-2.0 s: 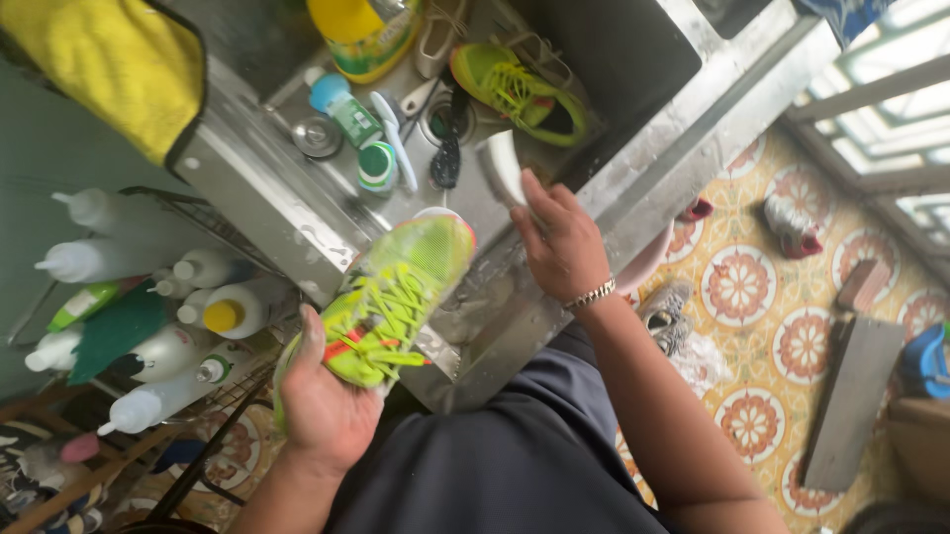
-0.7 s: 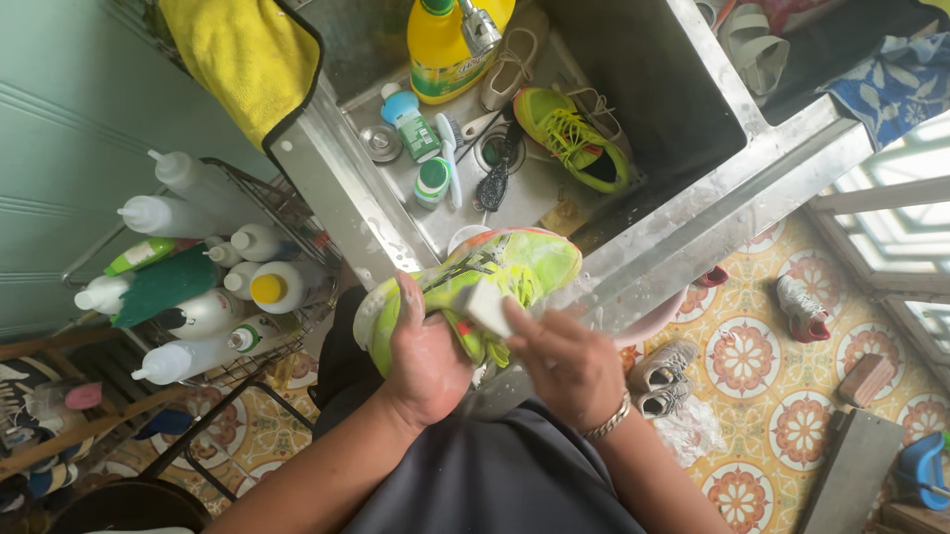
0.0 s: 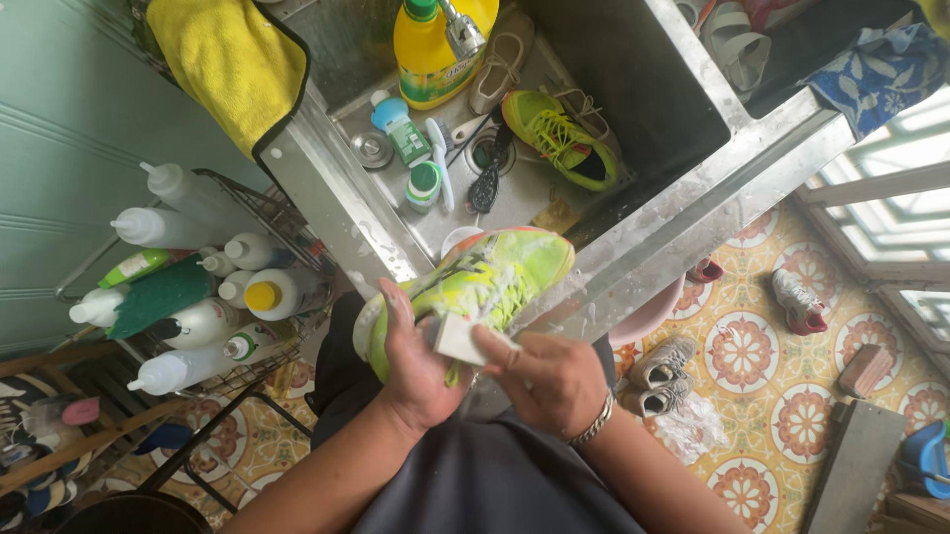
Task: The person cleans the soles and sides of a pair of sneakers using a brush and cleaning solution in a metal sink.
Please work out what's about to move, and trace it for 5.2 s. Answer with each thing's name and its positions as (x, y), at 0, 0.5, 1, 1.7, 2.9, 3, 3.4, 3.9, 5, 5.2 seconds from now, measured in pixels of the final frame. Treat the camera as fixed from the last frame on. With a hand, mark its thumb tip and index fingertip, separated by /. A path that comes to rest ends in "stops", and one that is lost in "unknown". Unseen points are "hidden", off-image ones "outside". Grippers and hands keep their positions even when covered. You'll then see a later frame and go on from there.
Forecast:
neon yellow-green sneaker: (466, 294) (462, 298) (468, 290) (459, 286) (471, 288) (469, 290) (470, 284) (463, 290) (402, 263) (401, 268)
white scrub brush: (463, 341) (518, 295) (492, 336) (483, 327) (470, 352) (503, 314) (475, 338) (527, 280) (500, 245) (499, 253)
left hand: (375, 278)/(490, 265) (369, 288)/(483, 270) (356, 285)/(476, 265) (354, 285)/(474, 260) (433, 277)/(491, 269) (435, 280)/(486, 269) (431, 278)/(487, 270) (427, 288)/(470, 272) (335, 270)/(388, 246) (328, 267)/(392, 247)
right hand: (507, 361)/(495, 337) (529, 335)/(519, 309) (524, 356)/(511, 324) (509, 363)/(495, 328) (515, 367)/(499, 329) (523, 347)/(513, 308) (511, 370)/(500, 332) (542, 316)/(534, 293) (521, 266)/(521, 259) (484, 282)/(487, 277)

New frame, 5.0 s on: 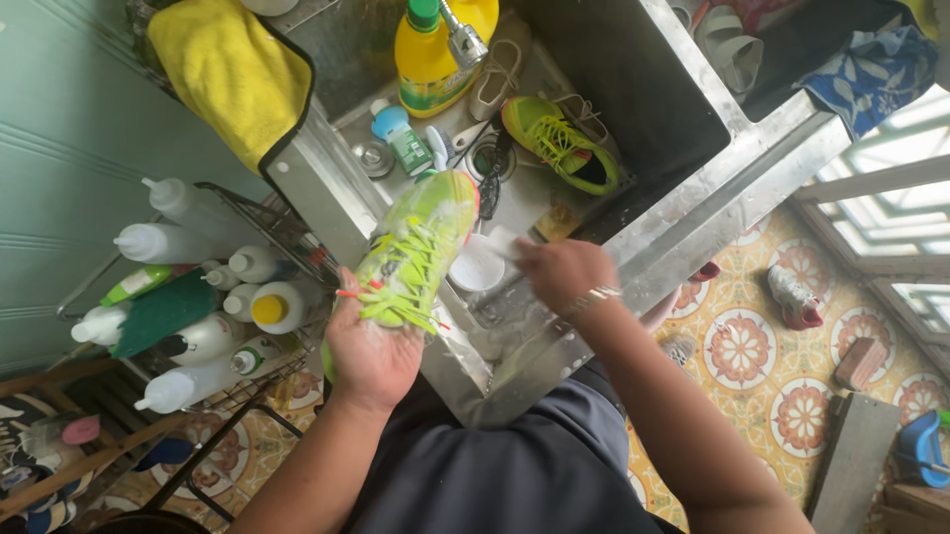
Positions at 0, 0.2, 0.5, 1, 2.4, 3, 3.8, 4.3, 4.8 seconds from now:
neon yellow-green sneaker: (410, 264) (410, 269) (398, 269) (460, 288) (483, 300) stops
white scrub brush: (503, 245) (503, 252) (504, 265) (504, 295) (514, 308) (553, 298) (524, 299) (478, 348) (511, 309)
left hand: (344, 273)/(396, 248) (337, 270)/(399, 248) (330, 274)/(390, 250) (420, 284)/(466, 262) (425, 289)/(484, 278) (429, 285)/(496, 275) (446, 297)/(504, 283) (403, 288)/(501, 267) (412, 310)/(506, 292)
right hand: (525, 265)/(524, 258) (486, 282)/(488, 277) (499, 274)/(502, 273) (538, 330)/(525, 284) (549, 353)/(533, 314) (564, 344)/(560, 304) (550, 337)/(539, 294) (530, 366)/(518, 330) (539, 349)/(525, 312)

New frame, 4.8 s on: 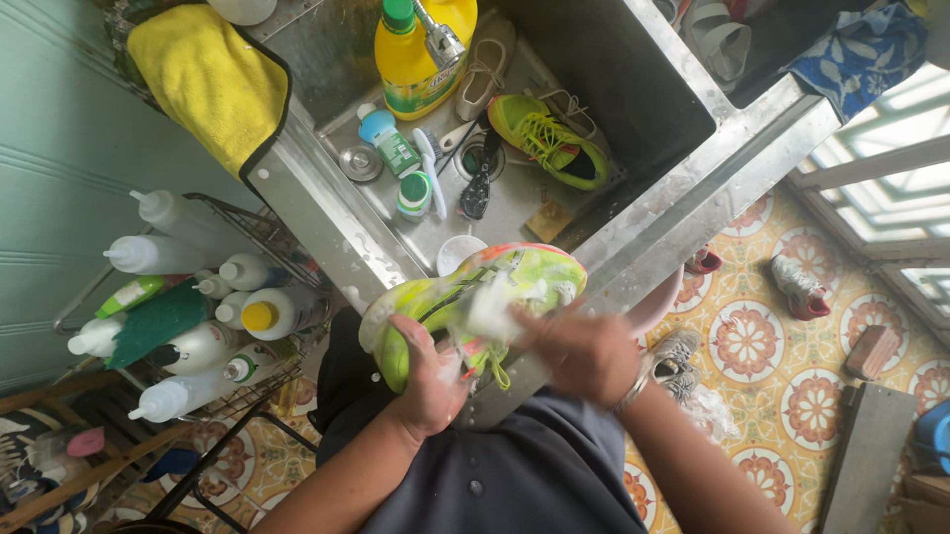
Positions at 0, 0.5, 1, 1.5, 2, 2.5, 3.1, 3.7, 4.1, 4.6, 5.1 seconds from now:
neon yellow-green sneaker: (472, 304) (464, 289) (467, 338) (469, 336) (469, 337) (472, 341) (471, 342) (468, 345) (489, 315) (492, 292) (483, 282)
white scrub brush: (493, 313) (632, 288) (566, 289) (530, 312) (517, 328) (561, 280) (558, 278) (555, 285) (588, 284) (548, 309) (541, 326)
left hand: (394, 317)/(491, 297) (480, 307)/(456, 280) (512, 350)/(522, 293) (510, 343)/(521, 288) (510, 348)/(520, 292) (507, 357)/(515, 294) (505, 359)/(517, 296) (500, 364)/(516, 304) (474, 353)/(516, 336) (513, 364)/(503, 305) (519, 371)/(514, 327)
right hand: (522, 353)/(506, 316) (625, 332)/(626, 297) (578, 319)/(589, 297) (560, 346)/(552, 316) (554, 359)/(543, 332) (585, 308)/(584, 285) (583, 308)/(578, 284) (580, 313)/(576, 285) (603, 320)/(606, 292) (572, 349)/(565, 320) (566, 345)/(561, 336)

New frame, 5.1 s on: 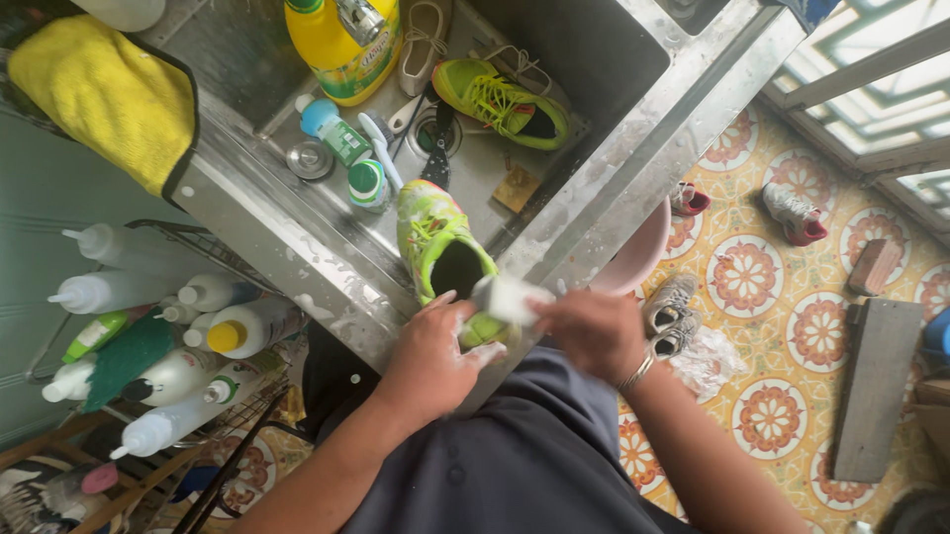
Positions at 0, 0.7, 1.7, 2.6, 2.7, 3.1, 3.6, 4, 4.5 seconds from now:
neon yellow-green sneaker: (445, 264) (438, 262) (447, 270) (440, 263) (446, 258) (435, 280) (323, 257) (316, 254) (452, 248)
white scrub brush: (512, 300) (480, 340) (514, 302) (495, 326) (480, 351) (501, 269) (460, 249) (433, 236) (501, 296)
left hand: (498, 350)/(486, 305) (482, 348)/(466, 292) (479, 362)/(474, 312) (481, 354)/(473, 284) (482, 359)/(474, 286) (462, 368)/(449, 303) (383, 383)/(390, 327) (396, 380)/(378, 308) (474, 350)/(468, 299)
right hand: (543, 314)/(534, 308) (519, 366)/(510, 339) (539, 326)/(535, 302) (531, 344)/(521, 322) (520, 369)/(508, 341) (535, 300)/(525, 273) (451, 240)/(453, 243) (454, 246)/(462, 236) (530, 330)/(516, 284)

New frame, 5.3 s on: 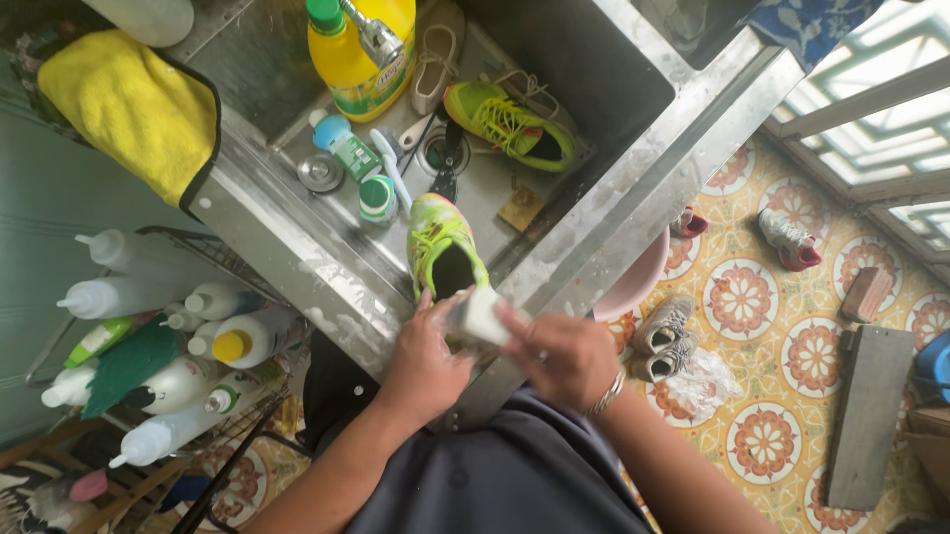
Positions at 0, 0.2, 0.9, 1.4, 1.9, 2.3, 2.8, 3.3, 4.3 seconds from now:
neon yellow-green sneaker: (445, 264) (451, 270) (438, 254) (427, 255) (424, 263) (424, 261) (432, 268) (453, 269) (453, 242)
white scrub brush: (484, 317) (512, 293) (488, 327) (519, 303) (510, 306) (493, 317) (498, 311) (465, 349) (506, 274)
left hand: (478, 345)/(475, 291) (481, 343)/(478, 294) (491, 342)/(483, 299) (500, 345)/(488, 316) (483, 342)/(480, 312) (472, 353)/(463, 315) (478, 377)/(454, 341) (470, 390)/(456, 332) (469, 386)/(474, 355)
right hand: (511, 343)/(502, 304) (520, 333)/(514, 292) (520, 349)/(509, 310) (536, 335)/(525, 294) (525, 346)/(515, 305) (518, 347)/(507, 304) (515, 349)/(499, 309) (499, 376)/(477, 333) (496, 322)/(487, 270)

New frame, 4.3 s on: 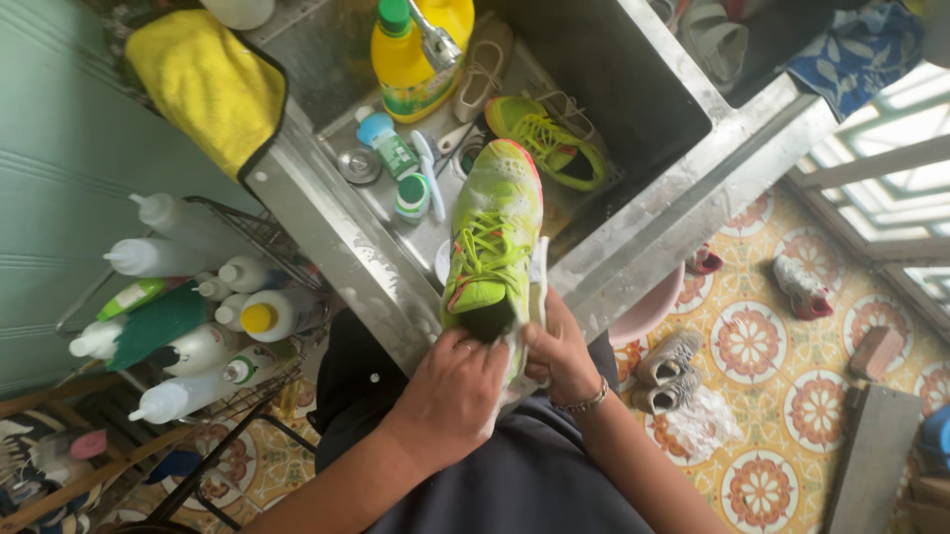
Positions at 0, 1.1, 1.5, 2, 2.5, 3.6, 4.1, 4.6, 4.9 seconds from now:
neon yellow-green sneaker: (493, 245) (446, 293) (444, 288) (452, 287) (454, 292) (433, 327) (432, 289) (388, 214) (380, 207)
white scrub brush: (537, 282) (599, 223) (460, 324) (501, 298) (501, 287) (602, 221) (480, 228) (478, 210) (498, 218)
left hand: (493, 381)/(501, 352) (429, 332)/(452, 324) (458, 324)/(469, 309) (459, 326)/(473, 312) (467, 335)/(475, 313) (428, 333)/(447, 330) (393, 285)/(364, 264) (341, 226)/(390, 208) (330, 222)/(387, 205)
right hand: (525, 324)/(517, 277) (602, 281)/(607, 240) (494, 358)/(490, 322) (519, 342)/(518, 311) (518, 328)/(513, 292) (605, 278)/(607, 254) (477, 292)/(479, 262) (509, 246)/(505, 220) (470, 280)/(471, 272)

